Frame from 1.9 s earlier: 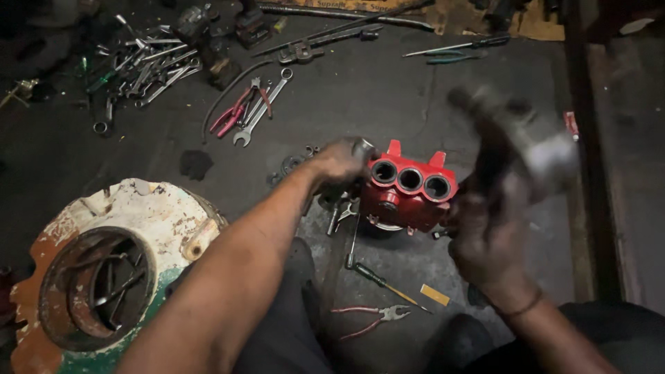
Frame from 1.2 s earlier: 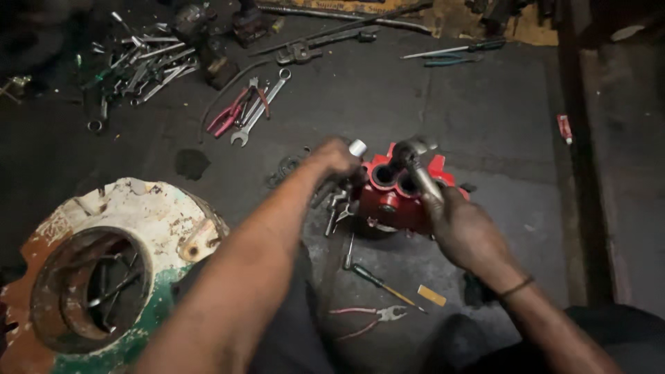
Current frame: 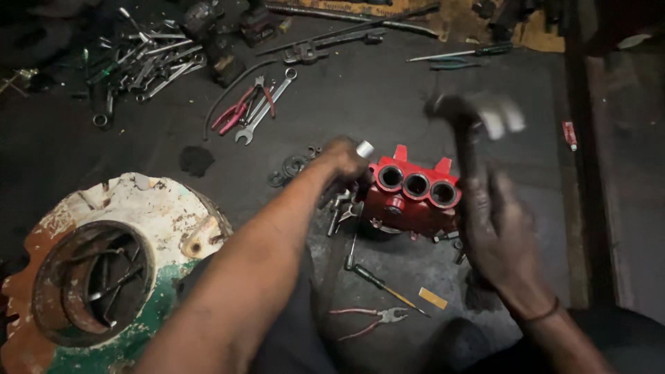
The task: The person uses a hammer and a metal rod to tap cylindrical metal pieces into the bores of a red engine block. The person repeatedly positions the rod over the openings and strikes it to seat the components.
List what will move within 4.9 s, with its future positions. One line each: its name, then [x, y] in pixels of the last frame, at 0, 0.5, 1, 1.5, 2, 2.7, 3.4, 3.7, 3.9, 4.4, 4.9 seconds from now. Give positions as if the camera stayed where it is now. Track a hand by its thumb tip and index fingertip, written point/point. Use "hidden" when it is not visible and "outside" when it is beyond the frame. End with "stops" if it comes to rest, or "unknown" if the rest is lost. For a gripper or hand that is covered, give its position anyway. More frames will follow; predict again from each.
claw hammer: [471, 166] [439, 172] [433, 182] [430, 204] [434, 203] [448, 188] [488, 193] [498, 196] [496, 196] [505, 163] [495, 134]
steel cylindrical plunger: [362, 153] [363, 154] [363, 151] [359, 156] [359, 154] [357, 152] [366, 138] [382, 141] [387, 144] [403, 154] [406, 148]
left hand: [369, 171]/[357, 166] [371, 166]/[361, 158] [372, 169]/[357, 164] [368, 170]/[356, 164] [369, 177]/[356, 168] [365, 181]/[357, 177] [385, 127]/[380, 131] [406, 118]/[391, 126] [411, 130]/[391, 122] [412, 177]/[411, 140] [409, 176]/[411, 145]
right hand: [472, 189]/[474, 187] [440, 190]/[449, 196] [435, 195]/[447, 192] [435, 218]/[446, 212] [437, 214]/[449, 214] [454, 208]/[456, 212] [497, 191]/[472, 211] [503, 189]/[478, 206] [499, 192]/[477, 210] [480, 191]/[503, 181] [498, 182]/[523, 161]

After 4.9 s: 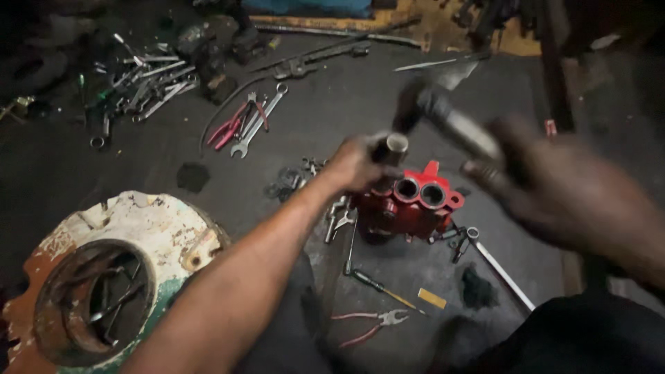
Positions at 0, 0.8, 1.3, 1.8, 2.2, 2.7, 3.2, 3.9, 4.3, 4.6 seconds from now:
claw hammer: [470, 133] [448, 155] [439, 147] [436, 160] [505, 64] [483, 178] [463, 167] [468, 154] [459, 152] [423, 169]
steel cylindrical plunger: [392, 152] [386, 157] [383, 153] [378, 164] [381, 164] [384, 165] [385, 176] stops
left hand: [396, 178]/[396, 149] [394, 183]/[395, 157] [395, 182]/[392, 157] [392, 185]/[391, 161] [393, 187]/[391, 165] [388, 191]/[386, 144] [376, 208]/[370, 168] [381, 209]/[370, 169] [378, 207]/[370, 166] [374, 203]/[368, 169]
right hand: [476, 177]/[498, 156] [455, 187]/[475, 168] [448, 185]/[466, 164] [448, 195]/[465, 178] [460, 133]/[491, 80] [470, 199]/[500, 178] [450, 192]/[467, 170] [456, 175]/[480, 146] [453, 181]/[476, 152] [446, 198]/[452, 172]

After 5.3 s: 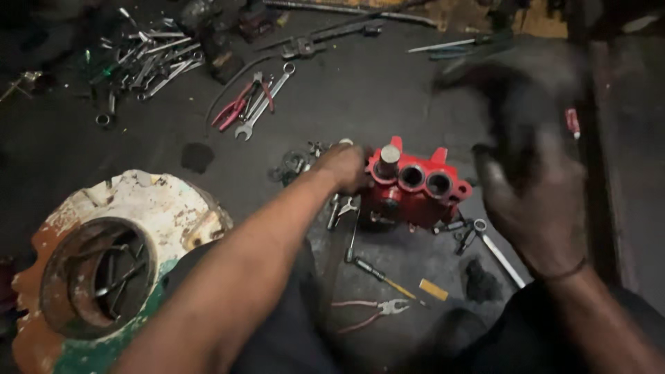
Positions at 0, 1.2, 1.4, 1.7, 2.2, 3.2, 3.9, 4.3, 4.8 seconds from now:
claw hammer: [511, 114] [516, 154] [422, 194] [448, 170] [498, 179] [549, 171] [476, 224] [457, 228] [478, 236]
red engine block with three bores: [409, 190] [409, 190] [409, 190] [409, 190] [421, 198] [399, 136] [393, 142] [403, 147] [404, 159]
steel cylindrical plunger: [389, 160] [389, 160] [389, 160] [389, 160] [387, 169] [383, 185] [448, 186] hidden hidden
left hand: [370, 189]/[372, 165] [370, 195]/[371, 161] [371, 195]/[370, 162] [377, 202]/[371, 153] [389, 220]/[426, 160] [316, 112]/[376, 113] [359, 134]/[359, 144] [377, 141]/[364, 158] [398, 166]/[364, 120]
right hand: [485, 162]/[509, 152] [461, 177]/[477, 169] [433, 224]/[443, 198] [436, 201]/[457, 187] [474, 188]/[484, 192] [515, 168]/[515, 180] [462, 186]/[443, 189] [443, 188]/[435, 200] [472, 195]/[467, 210]

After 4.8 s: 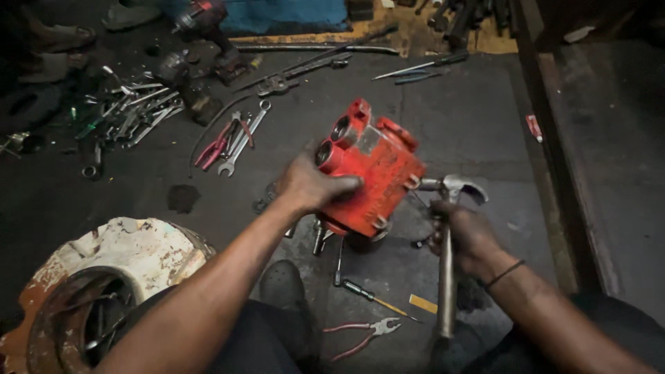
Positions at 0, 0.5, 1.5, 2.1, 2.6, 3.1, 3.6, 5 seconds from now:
claw hammer: [447, 239] [468, 242] [443, 237] [449, 234] [463, 183] [459, 149] [453, 154] [453, 165]
red engine block with three bores: [366, 175] [370, 200] [363, 198] stops
left hand: [359, 182]/[325, 143] [371, 218]/[358, 158] [357, 202]/[342, 149] [295, 194]/[276, 195] [299, 244]/[292, 207] [306, 275]/[295, 226] [312, 259]/[305, 220] [292, 237]/[280, 234]
right hand: [435, 201]/[433, 215] [462, 205]/[463, 204] [436, 200]/[436, 204] [447, 194]/[444, 198] [455, 177]/[456, 181] [449, 180]/[452, 184] [446, 185]/[448, 185] [432, 178]/[429, 156]

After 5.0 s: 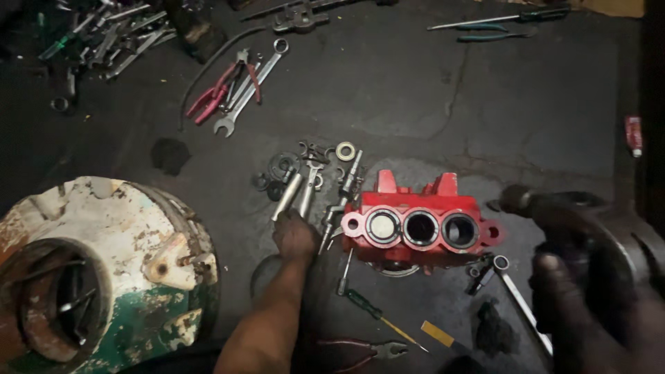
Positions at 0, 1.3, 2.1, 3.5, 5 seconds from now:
claw hammer: [592, 260] [543, 305] [495, 293] [409, 252] [343, 234]
steel plunger with connecting rod: [308, 195] [278, 237] [272, 179] [304, 158] [290, 167]
left hand: [310, 224]/[297, 218] [277, 209]/[285, 221] [293, 149]/[295, 164] [301, 187]/[308, 149] [291, 194]/[289, 163]
right hand: [547, 268]/[546, 223] [544, 248]/[531, 254] [475, 232]/[469, 240] [370, 245]/[395, 197] [316, 234]/[326, 196]

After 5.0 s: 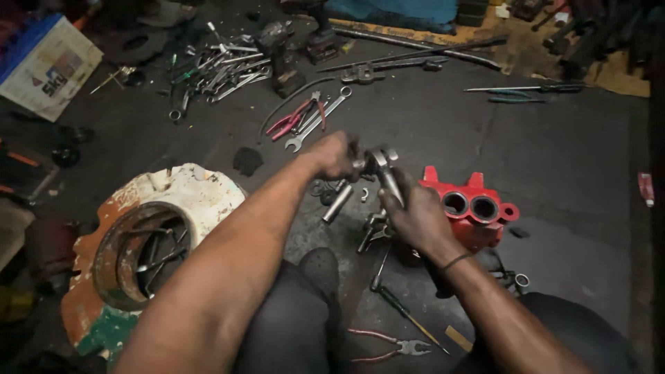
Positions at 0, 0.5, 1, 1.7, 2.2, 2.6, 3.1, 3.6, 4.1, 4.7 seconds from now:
claw hammer: [397, 195] [402, 195] [458, 211] [525, 233] [550, 235] [551, 231] [547, 232] [521, 230] [519, 227] [520, 221]
steel plunger with connecting rod: [348, 166] [348, 168] [371, 186] [438, 203] [447, 209] [448, 204] [445, 204] [454, 195] [460, 204] [463, 199]
left hand: [352, 179]/[352, 158] [350, 179]/[348, 162] [388, 163]/[394, 176] [452, 210]/[470, 190] [473, 196]/[476, 194] [479, 191]/[476, 194] [477, 183]/[469, 188] [468, 165]/[480, 181] [479, 170]/[502, 191] [478, 152]/[494, 183]
right hand: [378, 192]/[386, 169] [385, 188]/[399, 164] [440, 176]/[436, 171] [508, 183]/[504, 197] [527, 194]/[529, 197] [523, 195]/[526, 197] [518, 190]/[518, 197] [504, 196]/[515, 188] [503, 199]/[511, 185] [507, 200]/[516, 188]

